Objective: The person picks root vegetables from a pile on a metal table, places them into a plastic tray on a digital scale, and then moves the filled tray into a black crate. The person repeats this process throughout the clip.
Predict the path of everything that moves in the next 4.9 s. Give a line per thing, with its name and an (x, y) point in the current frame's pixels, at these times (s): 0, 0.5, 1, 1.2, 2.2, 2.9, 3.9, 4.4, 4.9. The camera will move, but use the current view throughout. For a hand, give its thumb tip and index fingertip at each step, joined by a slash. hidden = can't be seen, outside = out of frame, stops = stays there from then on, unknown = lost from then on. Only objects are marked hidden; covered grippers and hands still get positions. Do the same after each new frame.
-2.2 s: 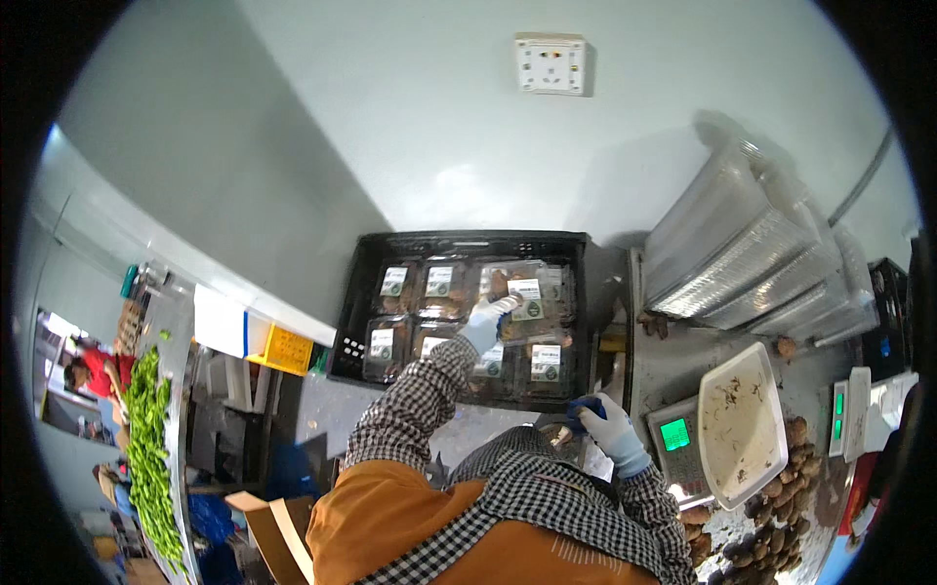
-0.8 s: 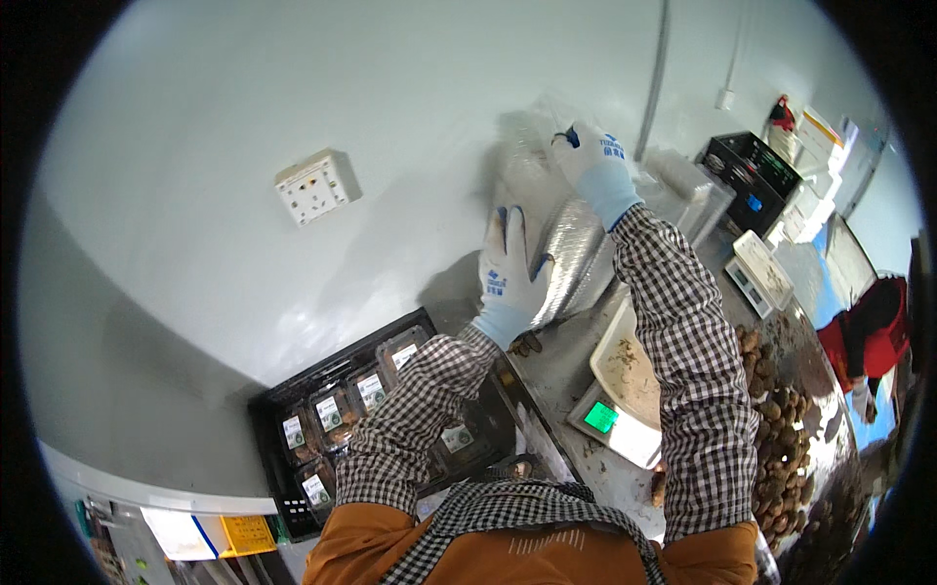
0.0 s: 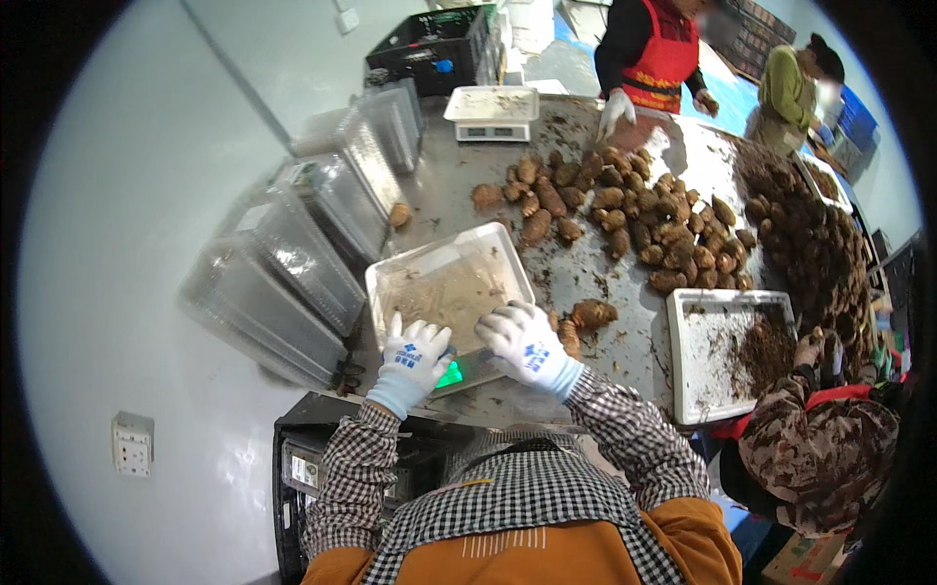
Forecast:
long tapered brown taro: (568, 338) (565, 347) (601, 352) (599, 358) (458, 292) (457, 312) stops
large plump brown taro: (593, 313) (593, 313) (593, 313) (593, 313) (582, 320) (577, 345) (547, 350) (552, 351) (544, 361)
left hand: (447, 363)/(446, 331) (513, 358)/(514, 327) (577, 358)/(571, 310) (594, 372)/(593, 313) (448, 296)/(439, 281) (585, 360)/(568, 322) (529, 352)/(534, 326) (540, 346)/(542, 327) (541, 356)/(539, 322)
right hand: (495, 356)/(484, 330) (557, 374)/(585, 332) (618, 357)/(593, 367) (615, 361)/(597, 376) (599, 333)/(590, 294) (597, 364)/(598, 331) (611, 335)/(594, 347) (581, 387)/(560, 349) (561, 385)/(568, 355)

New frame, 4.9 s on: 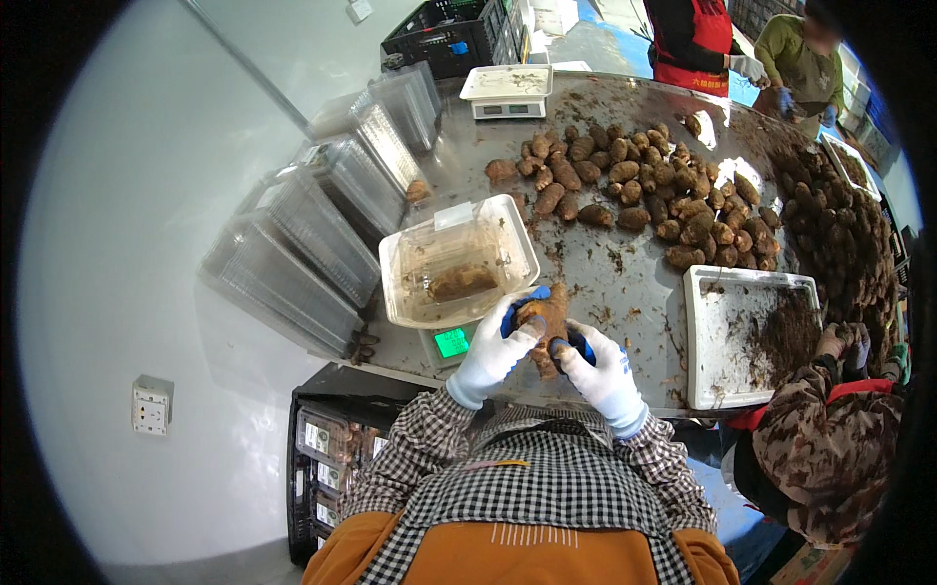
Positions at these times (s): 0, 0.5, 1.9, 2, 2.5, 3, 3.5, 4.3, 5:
large plump brown taro: (545, 331) (552, 324) (568, 328) (563, 327) (550, 325) (546, 323) (458, 254) (465, 250) (465, 250)
slender oblong brown taro: (558, 297) (558, 297) (558, 297) (558, 297) (558, 297) (558, 297) (558, 297) (575, 305) (578, 327)
left hand: (537, 323)/(538, 290) (524, 301)/(541, 282) (538, 309)/(541, 290) (562, 334)/(560, 294) (557, 346)/(552, 295) (553, 338)/(544, 292) (450, 254)/(440, 236) (531, 315)/(540, 314) (571, 345)/(558, 292)
right hand: (558, 354)/(569, 325) (586, 326)/(570, 326) (589, 344)/(583, 309) (589, 342)/(581, 308) (587, 336)/(582, 300) (581, 337)/(584, 302) (599, 329)/(599, 313) (581, 311)/(585, 280) (627, 307)/(610, 303)

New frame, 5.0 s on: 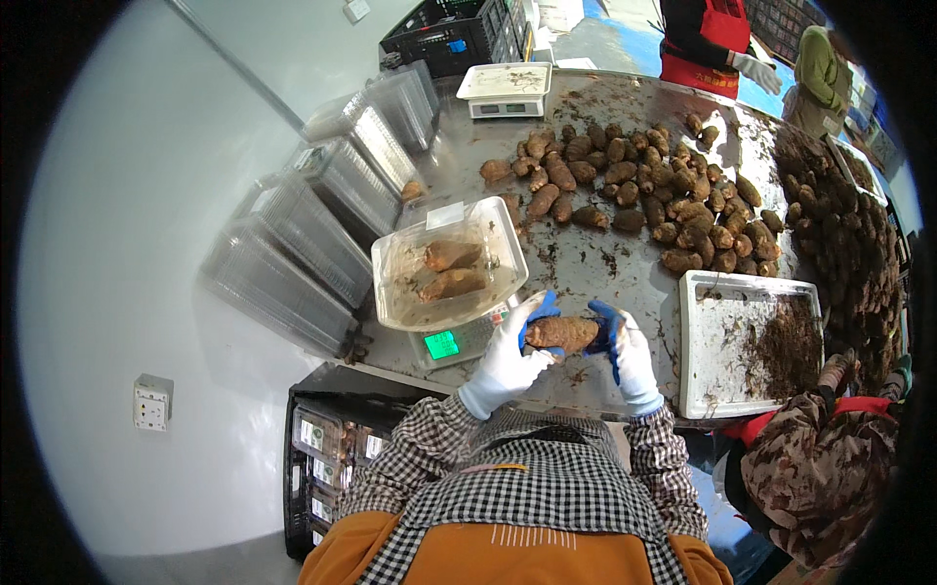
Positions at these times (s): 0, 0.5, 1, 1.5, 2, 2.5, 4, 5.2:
slender oblong brown taro: (562, 333) (560, 344) (574, 341) (418, 268) stops
small oval taro with pale tip: (590, 218) (590, 218) (590, 218) (590, 218) (585, 215) (577, 279) (552, 331) (392, 322)
left hand: (555, 352)/(542, 298) (532, 328)/(536, 312) (568, 366)/(554, 303) (429, 284)/(417, 259) (475, 315)/(479, 290) (544, 297)/(548, 281) (545, 348)/(551, 301) (381, 333)/(393, 323)
right hand: (615, 314)/(598, 308) (581, 360)/(576, 314) (597, 358)/(590, 319) (606, 327)/(593, 323) (592, 224)/(596, 197) (599, 287)/(584, 276) (585, 334)/(578, 321) (434, 298)/(429, 249)

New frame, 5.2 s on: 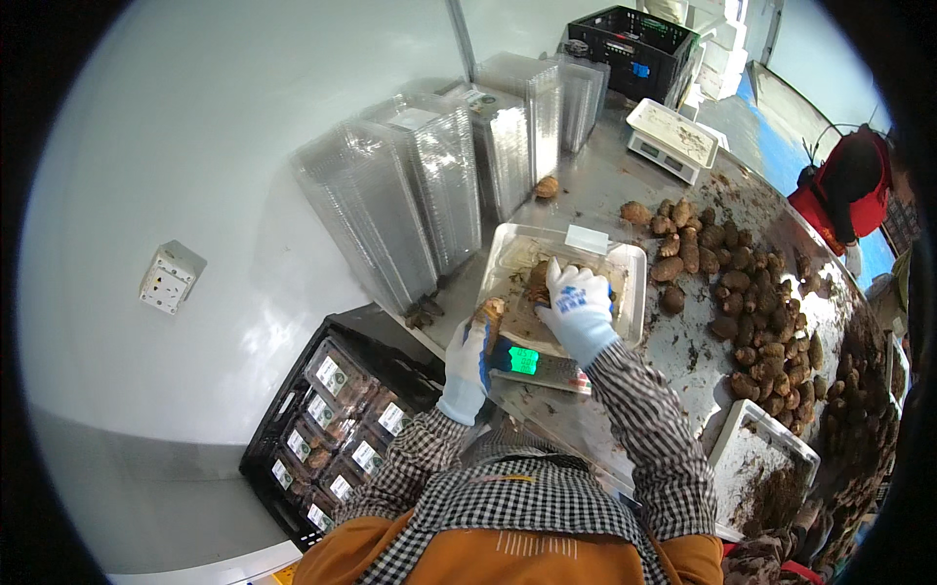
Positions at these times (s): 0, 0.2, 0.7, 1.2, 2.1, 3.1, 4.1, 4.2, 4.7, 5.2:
slender oblong brown taro: (540, 279) (529, 280) (658, 328) (663, 382) stops
small oval taro with pale tip: (488, 314) (469, 311) (540, 277) (533, 288) stops
small round brown taro: (672, 298) (672, 298) (672, 298) (672, 298) (626, 403) (622, 393) (614, 388) (603, 386) (547, 286) (547, 286)
left hand: (473, 320)/(484, 313) (464, 320)/(466, 307) (550, 291)/(538, 268) (554, 335)/(563, 310) (633, 417)/(628, 388) (608, 418)/(609, 363) (596, 400)/(616, 362) (593, 398)/(613, 357) (500, 269)/(497, 251) (417, 270)/(421, 258)
right hand: (540, 312)/(558, 262) (527, 298)/(542, 261) (673, 339)/(671, 330) (676, 322)/(694, 304) (663, 399)/(647, 387) (642, 417)/(634, 374) (621, 411)/(630, 374) (612, 406)/(617, 378) (633, 389)/(625, 381) (690, 328)/(690, 311)

